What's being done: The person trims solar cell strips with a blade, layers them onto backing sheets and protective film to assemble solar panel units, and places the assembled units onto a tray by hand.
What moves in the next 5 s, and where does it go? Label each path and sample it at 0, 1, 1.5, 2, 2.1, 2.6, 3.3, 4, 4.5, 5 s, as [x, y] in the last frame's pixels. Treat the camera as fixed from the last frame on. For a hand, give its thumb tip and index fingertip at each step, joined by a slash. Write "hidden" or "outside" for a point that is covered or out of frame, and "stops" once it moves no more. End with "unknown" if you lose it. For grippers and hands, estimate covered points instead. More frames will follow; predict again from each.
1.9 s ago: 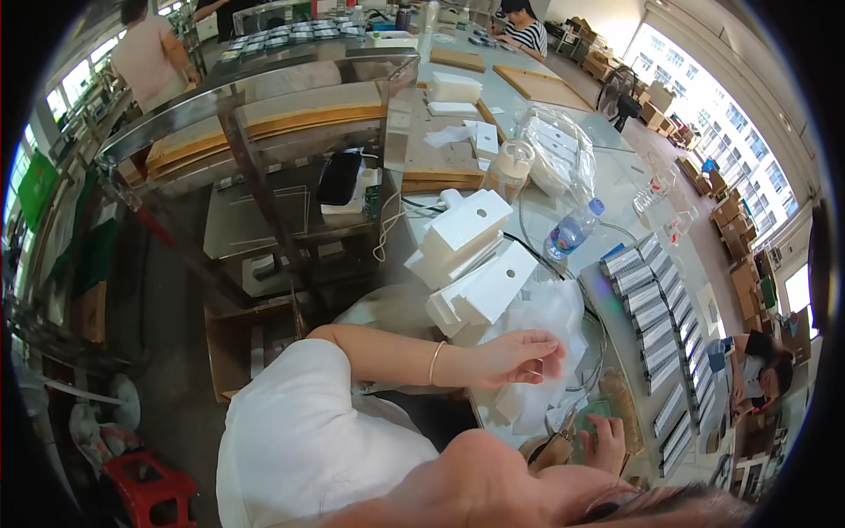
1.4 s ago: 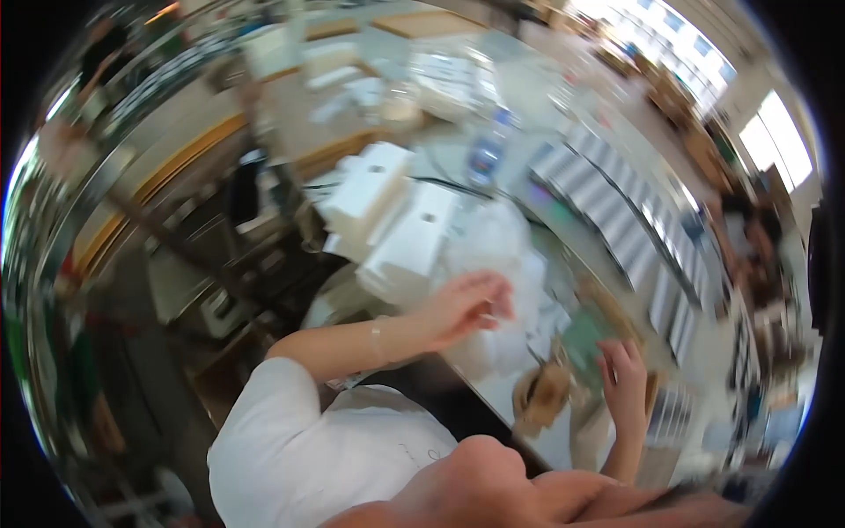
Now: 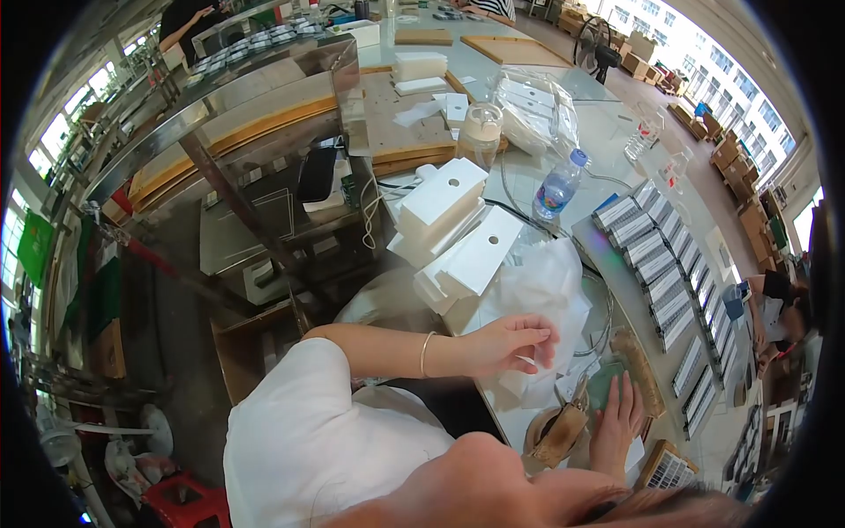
solar cell strip with white tabs: [702, 410] [702, 410] [702, 410] [702, 410] [702, 410] [702, 410] [702, 410] [702, 410] [696, 420] [725, 416]
clear glass plate: hidden hidden [607, 404] [557, 445] stops
left hand: [545, 332]/[551, 340] [528, 344]/[532, 349] [446, 507]/[446, 517] [484, 491]/[470, 505] [521, 452]/[513, 458] [561, 453]/[577, 456] [526, 463]/[541, 465] [528, 463]/[542, 471] [528, 445]/[546, 453] [525, 455]/[546, 465]
right hand: [600, 418]/[617, 378] [618, 419]/[650, 389] [610, 413]/[617, 400] [669, 424]/[697, 400] [671, 434]/[699, 413] [587, 435]/[602, 416] [597, 425]/[602, 424] [647, 428]/[659, 425] [700, 404]/[712, 391] [740, 405]/[753, 397]

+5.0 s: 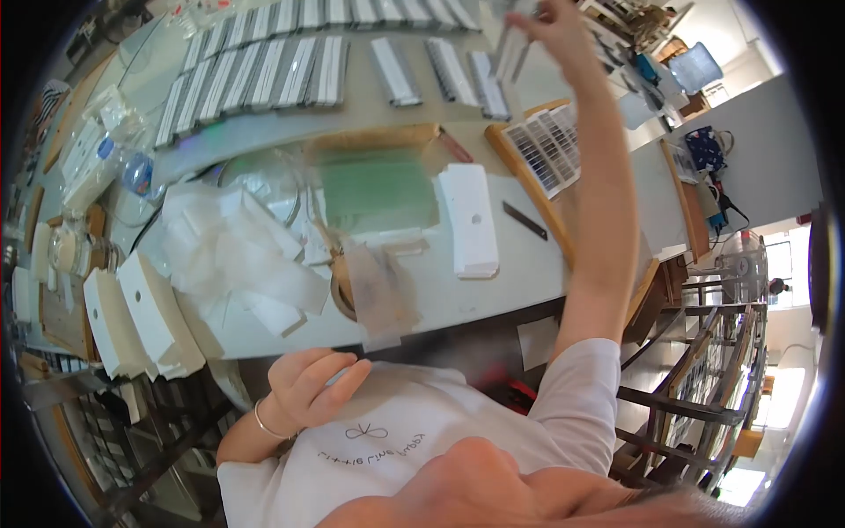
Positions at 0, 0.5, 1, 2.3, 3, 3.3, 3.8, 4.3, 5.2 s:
solar cell strip with white tabs: [514, 46] [373, 291] [373, 288] [370, 289] [370, 290] [370, 290] [369, 289] [370, 289] hidden
white backing sheet with hole: [473, 219] [473, 219] [473, 219] [468, 219] [462, 186] [449, 199] [445, 207] [442, 212] [370, 291]
left hand: [349, 365]/[363, 360] [363, 366]/[377, 368] [368, 341]/[378, 338] [373, 344]/[380, 341] [370, 342]/[376, 343] [370, 341]/[378, 341] [369, 340]/[381, 341] [375, 349]/[378, 343] [370, 348]/[378, 344]
right hand: [516, 21]/[523, 2] [355, 273]/[354, 237] [377, 256]/[371, 228] [471, 194]/[466, 171] [481, 154]/[492, 129] [464, 168]/[468, 144] [460, 170]/[464, 150] [457, 176]/[462, 151] [373, 254]/[363, 249]

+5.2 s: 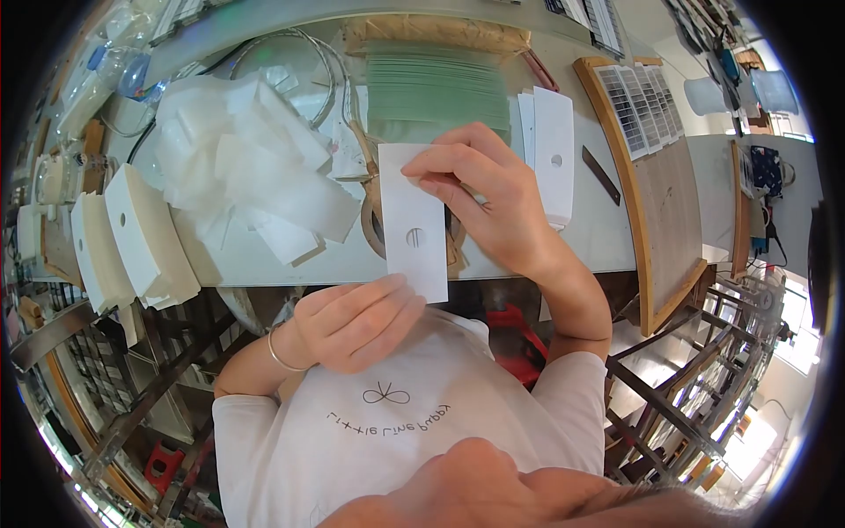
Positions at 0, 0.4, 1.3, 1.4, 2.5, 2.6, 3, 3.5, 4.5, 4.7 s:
solar cell strip with white tabs: hidden hidden [376, 217] [374, 219] [383, 233] [389, 235] [410, 237] [413, 237] [667, 94] [662, 94]
left hand: [402, 301]/[414, 302] [397, 302]/[415, 299] [265, 253]/[271, 237] [266, 256]/[270, 248] [287, 246]/[290, 250] [296, 248]/[299, 251] [333, 247]/[318, 208] [333, 245]/[314, 206] [307, 233]/[309, 205] [314, 239]/[317, 209]
right hand: [428, 180]/[417, 172] [442, 178]/[416, 169] [437, 224]/[472, 175] [438, 219]/[470, 171] [465, 230]/[471, 211] [468, 232]/[479, 203] [472, 228]/[474, 204] [465, 230]/[464, 206] [682, 105]/[682, 100] [678, 103]/[678, 99]

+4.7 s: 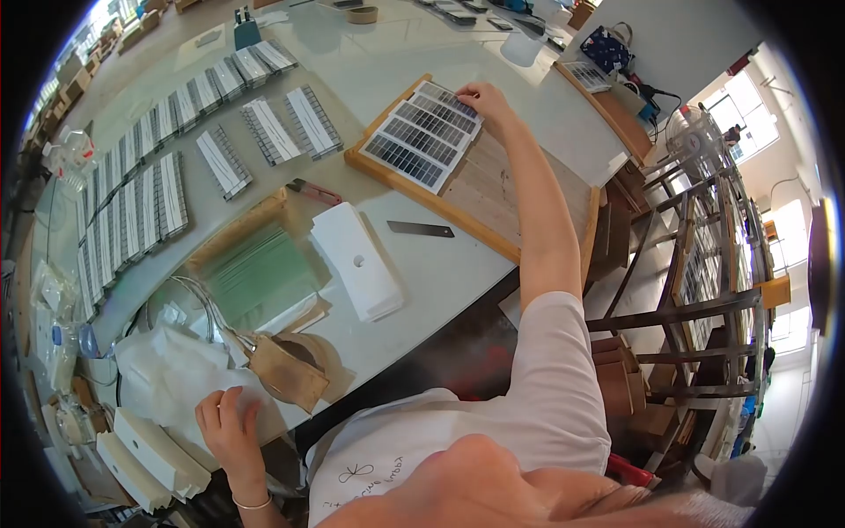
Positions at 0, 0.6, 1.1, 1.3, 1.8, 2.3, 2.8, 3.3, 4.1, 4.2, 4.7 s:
solar cell strip with white tabs: [448, 100] [410, 126] [410, 126] [410, 126] [410, 126] [410, 126] [410, 126] [410, 126] hidden hidden hidden
translucent film strip: hidden hidden [197, 401] [205, 398] [207, 419] [271, 424] [292, 372] [289, 375] [292, 366] stops
clear glass plate: hidden [248, 312] [271, 394] [276, 390] [276, 390] [276, 390] [276, 390] hidden hidden hidden hidden
left hand: [250, 410]/[235, 392] [253, 417]/[247, 408] [179, 421]/[179, 414] [186, 423]/[183, 412] [182, 433]/[179, 424] [246, 408]/[226, 399] [326, 426]/[328, 422] [313, 431]/[297, 425] [323, 428]/[312, 421] [325, 427]/[312, 422] [308, 433]/[301, 427]
right hand: [460, 96]/[460, 92] [260, 306]/[231, 311] [282, 372]/[232, 345] [260, 403]/[216, 379] [205, 424]/[193, 414] [251, 409]/[205, 384] [271, 350]/[254, 333] [259, 325]/[256, 318] [240, 224]/[236, 198] [247, 135]/[243, 102] [297, 101]/[298, 80]

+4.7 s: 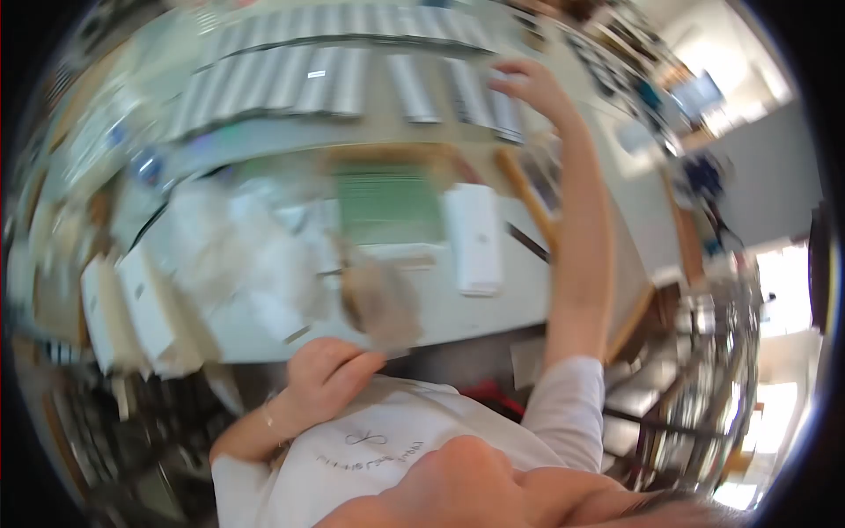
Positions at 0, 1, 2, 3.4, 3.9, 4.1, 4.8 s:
solar cell strip with white tabs: [506, 108] [592, 76] [514, 181] [495, 194] [491, 195] [491, 197] [480, 202]
left hand: [370, 368]/[377, 357] [349, 377]/[363, 377] [356, 365]/[357, 369] [361, 375]/[359, 374] stops
right hand: [494, 86]/[498, 69] [617, 44]/[614, 29] [540, 145]/[535, 129] [523, 151]/[517, 129] [521, 152]/[514, 131] [521, 152]/[516, 131] [507, 156]/[504, 132]

